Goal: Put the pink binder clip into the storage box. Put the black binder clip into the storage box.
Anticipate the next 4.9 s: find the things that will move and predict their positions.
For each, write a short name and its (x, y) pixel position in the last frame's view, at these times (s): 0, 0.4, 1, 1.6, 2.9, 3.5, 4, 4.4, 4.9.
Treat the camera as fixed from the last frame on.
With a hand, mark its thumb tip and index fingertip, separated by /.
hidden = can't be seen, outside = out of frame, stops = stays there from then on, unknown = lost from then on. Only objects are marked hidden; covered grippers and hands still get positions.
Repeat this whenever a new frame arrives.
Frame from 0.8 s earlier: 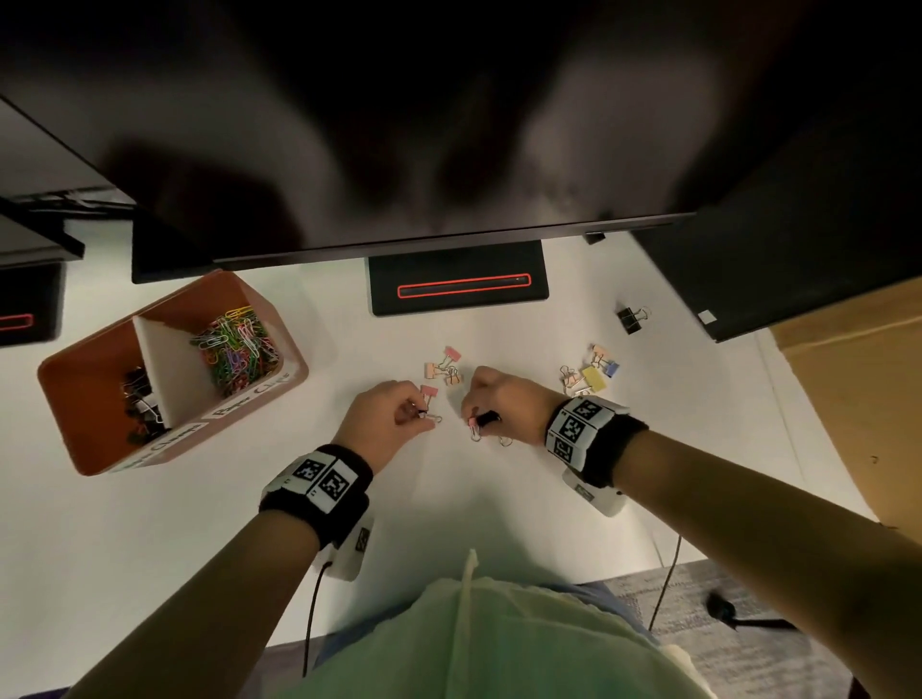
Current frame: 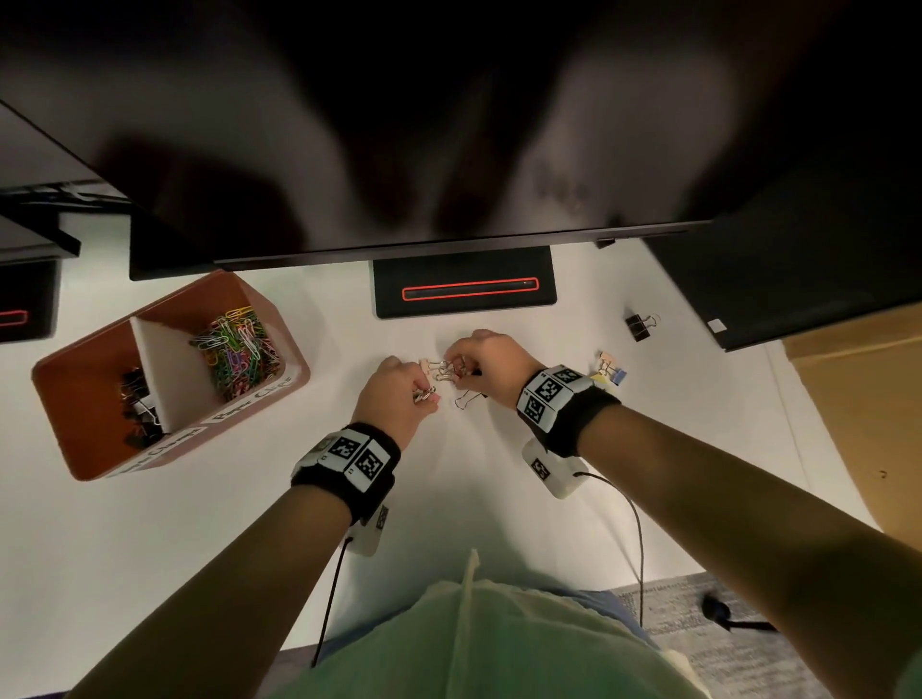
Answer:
large yellow binder clip: (599, 380) (599, 380) (599, 380) (599, 380) (599, 380) (599, 380) (599, 380) (585, 373) (568, 383)
pink binder clip: (424, 395) (405, 403) (146, 410) hidden hidden hidden hidden hidden hidden
pink binder clip: (458, 366) (447, 379) (264, 393) hidden hidden hidden hidden hidden hidden
bunch of black and pink binder clips: (470, 380) (457, 387) (285, 398) hidden hidden hidden hidden hidden hidden
left hand: (436, 398)/(426, 388) (419, 405)/(413, 396) (182, 414)/(169, 402) (20, 375)/(68, 365) (572, 403)/(584, 366) (565, 394)/(562, 384) (552, 395)/(555, 377) (583, 390)/(581, 358) (568, 385)/(560, 368)
right hand: (458, 383)/(446, 357) (457, 393)/(438, 376) (272, 409)/(250, 394) (152, 411)/(141, 388) (630, 396)/(607, 341) (622, 384)/(610, 384) (617, 377)/(607, 374) (618, 375)/(610, 368) (624, 385)/(615, 381)

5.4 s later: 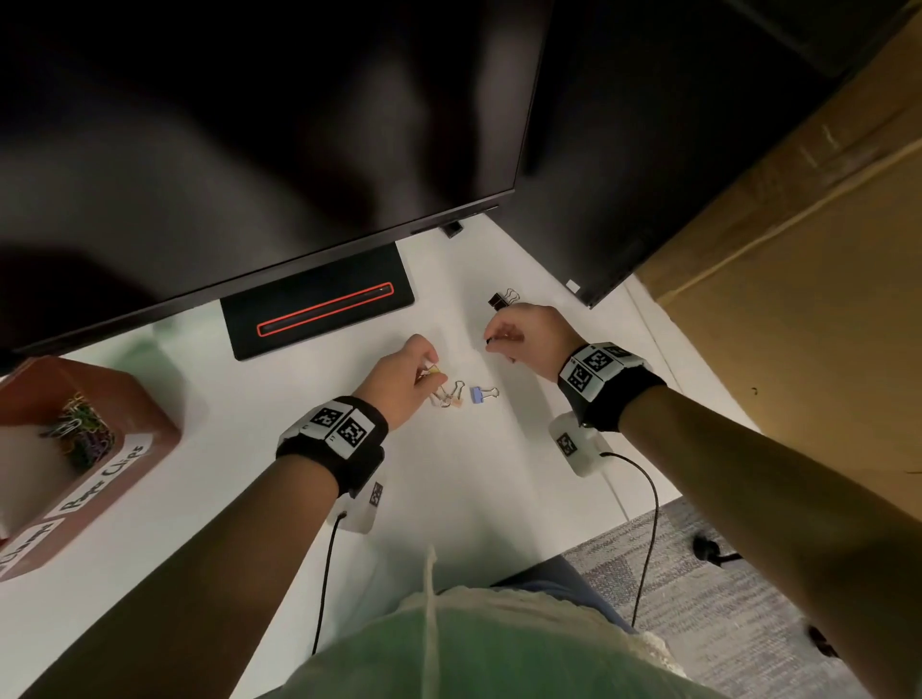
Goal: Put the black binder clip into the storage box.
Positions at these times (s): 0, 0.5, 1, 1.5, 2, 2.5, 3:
black binder clip: (498, 301) (502, 291) (499, 280) (506, 313) (533, 346) (518, 357) (401, 391)
blue binder clip: hidden hidden (518, 282) (527, 300) hidden hidden hidden
small pale binder clip: (454, 396) (456, 392) (447, 391) (453, 384) (476, 388) (431, 396) (236, 466)
left hand: (440, 374)/(435, 360) (457, 383)/(441, 391) (452, 395)/(443, 387) (465, 390)/(464, 372) (480, 394)/(478, 380) (438, 400)/(430, 392) (268, 466)/(261, 471)
right hand: (492, 345)/(489, 340) (513, 289)/(503, 278) (501, 285)/(497, 248) (504, 314)/(513, 309) (521, 365)/(508, 355) (507, 380)/(504, 372) (388, 417)/(391, 405)

